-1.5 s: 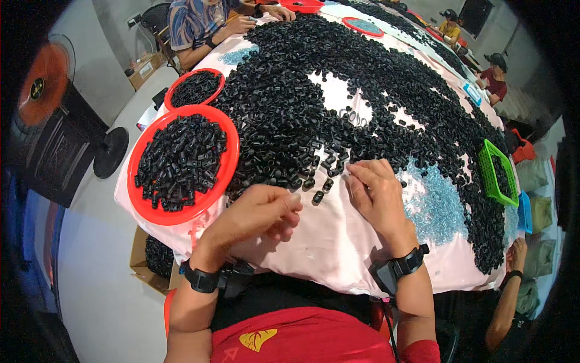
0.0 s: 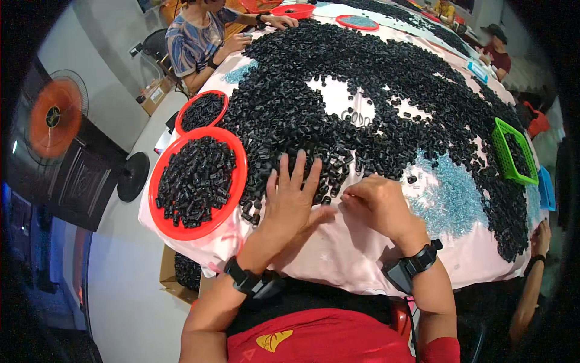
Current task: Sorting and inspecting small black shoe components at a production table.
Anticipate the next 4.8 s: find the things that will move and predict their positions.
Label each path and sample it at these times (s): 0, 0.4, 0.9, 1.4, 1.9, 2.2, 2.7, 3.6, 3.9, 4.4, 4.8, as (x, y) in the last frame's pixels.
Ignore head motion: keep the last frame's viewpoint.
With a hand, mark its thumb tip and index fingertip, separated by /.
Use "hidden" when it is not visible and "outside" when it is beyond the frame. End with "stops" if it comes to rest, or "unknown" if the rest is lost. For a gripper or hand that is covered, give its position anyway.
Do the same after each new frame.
bunch of small black plastic caps: (313, 177) (329, 164) (344, 151) (364, 182) (349, 191) (346, 198) stops
left hand: (334, 216)/(319, 165) (323, 174)/(326, 141) (346, 147)/(348, 126) (360, 189)/(368, 164) (331, 213)/(348, 184) (369, 223)/(380, 215) (354, 192)/(356, 187) (328, 171)/(328, 168) (343, 165)/(343, 155) (328, 192)/(332, 189) (333, 205)/(338, 192)
right hand: (350, 198)/(353, 197) (348, 202)/(349, 196) (362, 184)/(363, 181) (379, 175)/(376, 160) (373, 182)/(373, 180) (386, 161)/(386, 160) (368, 183)/(362, 175) (365, 177)/(363, 176) (367, 177)/(366, 173) (364, 180)/(362, 177) (358, 184)/(355, 182)

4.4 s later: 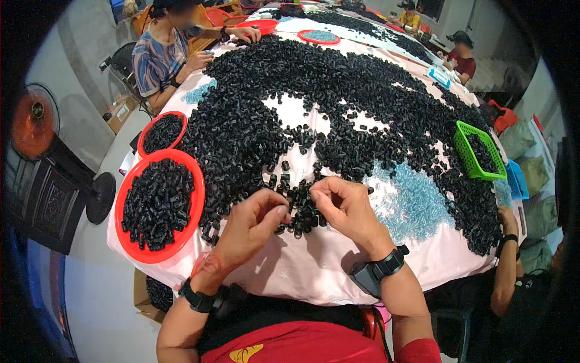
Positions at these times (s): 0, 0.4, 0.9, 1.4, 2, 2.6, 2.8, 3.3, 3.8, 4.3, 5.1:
small black plastic cap: hidden (290, 214) (293, 220) (273, 210) (274, 209) (274, 209) (274, 209) (270, 208) (272, 208) (279, 212) (283, 213)
left hand: (282, 209)/(286, 206) (288, 222)/(293, 209) (292, 226)/(294, 213) (275, 216)/(276, 207) (273, 214)/(278, 207) (273, 213)/(274, 207) (274, 214)/(274, 208) (271, 211)/(272, 207) (272, 213)/(274, 208) (278, 218)/(281, 210) (281, 219)/(283, 211)
right hand: (317, 195)/(316, 192) (311, 200)/(308, 197) (301, 214)/(296, 211) (319, 201)/(312, 194) (309, 204)/(304, 195) (303, 207)/(294, 198) (300, 209)/(292, 200) (296, 209)/(290, 202) (296, 209)/(291, 202) (292, 208)/(284, 196) (294, 211)/(285, 203)

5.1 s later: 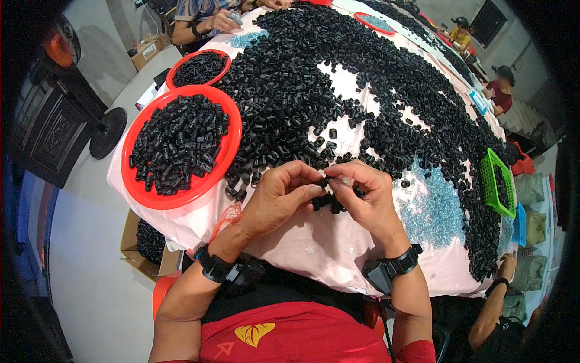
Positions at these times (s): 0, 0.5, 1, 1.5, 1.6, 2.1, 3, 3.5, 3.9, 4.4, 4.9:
left hand: (318, 189)/(321, 181) (318, 188)/(321, 185) (319, 191)/(323, 187) (317, 196)/(317, 194) (317, 196)/(315, 194) (317, 197)/(315, 195) (316, 183)/(320, 182) (319, 181)/(325, 183) (318, 185)/(327, 191) (322, 186)/(329, 199) (319, 178)/(332, 192)
right hand: (335, 184)/(328, 172) (334, 189)/(329, 178) (334, 190)/(329, 180) (331, 194)/(329, 188) (331, 196)/(329, 189) (330, 196)/(329, 189) (317, 197)/(324, 176) (317, 200)/(318, 169) (320, 197)/(322, 170) (322, 198)/(325, 174) (320, 194)/(325, 169)

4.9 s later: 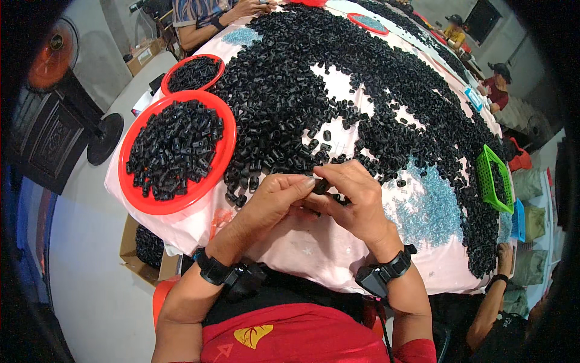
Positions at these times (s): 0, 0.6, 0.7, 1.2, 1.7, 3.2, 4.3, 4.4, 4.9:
left hand: (314, 180)/(328, 193) (318, 189)/(325, 191) (319, 193)/(321, 192) (304, 170)/(316, 181) (325, 187)/(332, 201) (317, 194)/(319, 187) (316, 197)/(321, 188) (318, 189)/(326, 186) (321, 194)/(331, 188)
right hand: (316, 195)/(320, 171) (316, 201)/(318, 169) (317, 201)/(318, 170) (317, 199)/(324, 177) (321, 201)/(327, 174) (365, 199)/(369, 200) (353, 194)/(351, 188) (349, 190)/(345, 182) (340, 194)/(335, 184)

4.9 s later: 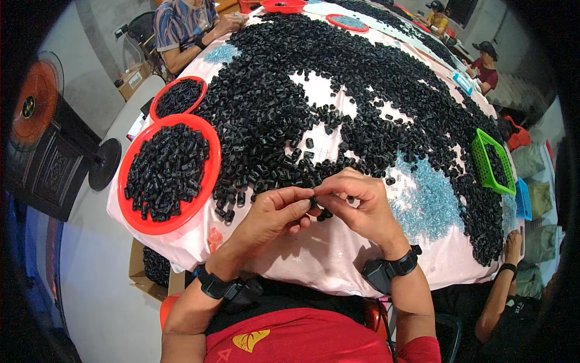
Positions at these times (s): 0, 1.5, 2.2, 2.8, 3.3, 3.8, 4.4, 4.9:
left hand: (307, 202)/(317, 195) (302, 198)/(310, 191) (307, 201)/(311, 193) (305, 200)/(309, 190) (306, 205)/(308, 199) (302, 210)/(305, 206) (303, 204)/(306, 200) (304, 194)/(309, 196)
right hand: (325, 200)/(318, 191) (319, 191)/(310, 178) (318, 191)/(311, 180) (323, 195)/(315, 183) (318, 203)/(313, 194) (316, 208)/(311, 198) (314, 204)/(311, 192) (307, 211)/(308, 185)

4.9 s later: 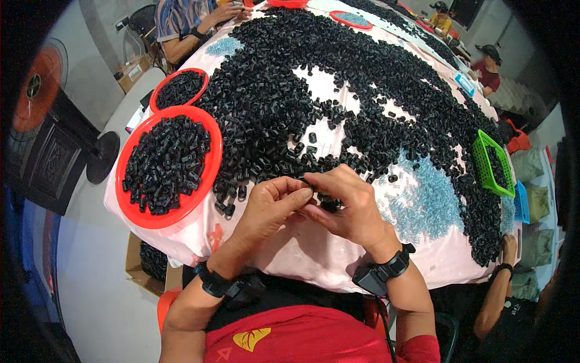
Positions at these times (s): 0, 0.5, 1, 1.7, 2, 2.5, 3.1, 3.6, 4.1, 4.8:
small black plastic cap: (311, 188) (311, 185) (331, 189) hidden hidden hidden hidden hidden hidden hidden
left hand: (307, 189)/(312, 191) (300, 179)/(310, 185) (309, 179)/(320, 188) (284, 155)/(296, 158) (186, 130)/(214, 133) (422, 270)/(424, 271) (422, 280)/(422, 276) (418, 283)/(419, 276) (402, 294)/(407, 290) (312, 198)/(317, 199)
right hand: (310, 206)/(311, 179) (315, 199)/(317, 175) (325, 200)/(328, 176) (326, 185)/(333, 149) (351, 140)/(347, 136) (394, 46)/(384, 50) (385, 34)/(376, 38) (367, 46)/(358, 51) (361, 52)/(353, 62) (362, 187)/(363, 179)

